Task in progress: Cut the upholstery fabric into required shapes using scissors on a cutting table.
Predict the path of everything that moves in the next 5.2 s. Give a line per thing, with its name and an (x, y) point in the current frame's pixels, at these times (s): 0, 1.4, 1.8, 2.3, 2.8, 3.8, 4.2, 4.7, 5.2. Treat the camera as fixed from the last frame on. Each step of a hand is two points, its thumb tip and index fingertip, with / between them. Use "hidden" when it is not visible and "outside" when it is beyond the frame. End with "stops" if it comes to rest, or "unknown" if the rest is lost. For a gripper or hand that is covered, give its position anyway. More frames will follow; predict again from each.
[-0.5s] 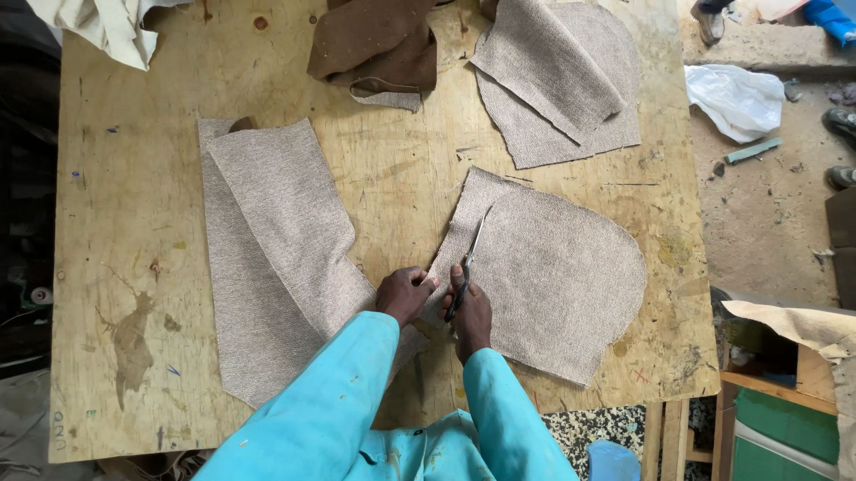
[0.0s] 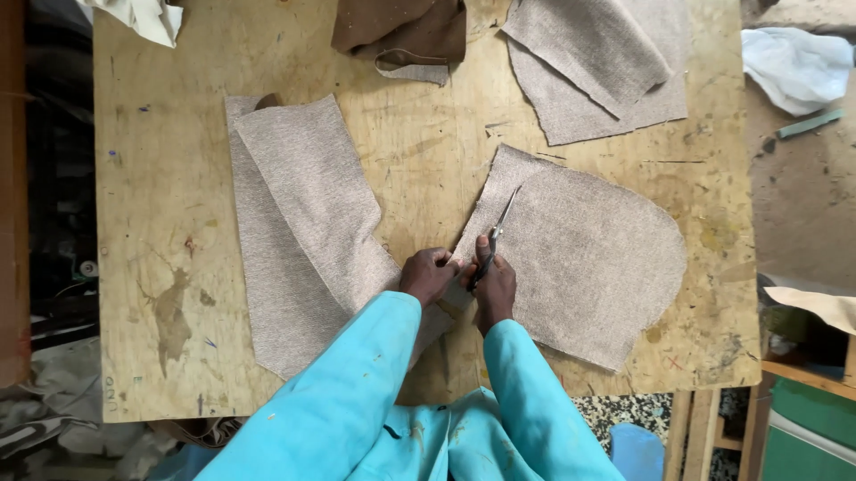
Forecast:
black-handled metal scissors: (494, 237) (498, 230) (496, 229) (498, 226) (498, 218) (506, 204) (509, 199) (511, 196) (519, 193)
narrow beige fabric offcut strip: (477, 227) (480, 225) (479, 224) (479, 226) (477, 224) (481, 209) (480, 208) (481, 206) (476, 214)
left hand: (459, 265)/(457, 272) (458, 260)/(457, 269) (454, 258)/(455, 267) (464, 260)/(457, 272) (455, 258)/(454, 267) (472, 216)/(472, 211) (475, 215)/(475, 212) (472, 216)/(472, 213) (464, 221)/(470, 218)
right hand: (478, 233)/(471, 262) (487, 228)/(473, 249) (486, 225)/(473, 248) (487, 218)/(473, 243) (480, 209)/(466, 232) (488, 198)/(471, 217) (479, 197)/(470, 213) (496, 184)/(476, 210) (521, 179)/(490, 195)

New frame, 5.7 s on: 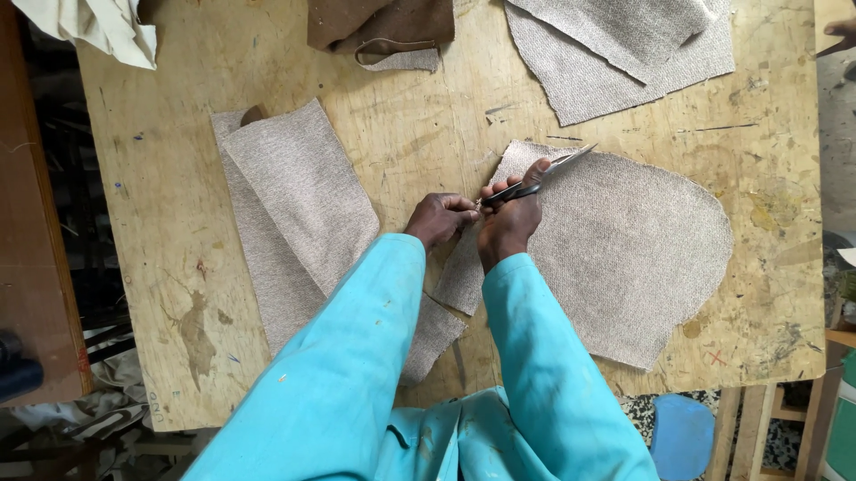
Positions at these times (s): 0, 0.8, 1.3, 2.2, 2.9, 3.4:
black-handled metal scissors: (538, 180) (521, 181) (537, 264) (600, 341) (757, 374) (723, 376)
narrow beige fabric offcut strip: (484, 214) (478, 216) (475, 269) (547, 415) (712, 403) hidden
left hand: (479, 216)/(479, 212) (467, 203)/(467, 201) (462, 266)/(466, 260) (570, 390)/(580, 380) (542, 352)/(510, 332) (515, 309)/(503, 306)
right hand: (543, 163)/(512, 177) (501, 175)/(491, 201) (514, 271)/(512, 289) (553, 380)/(568, 367) (740, 424)/(750, 414) (699, 411)/(718, 409)

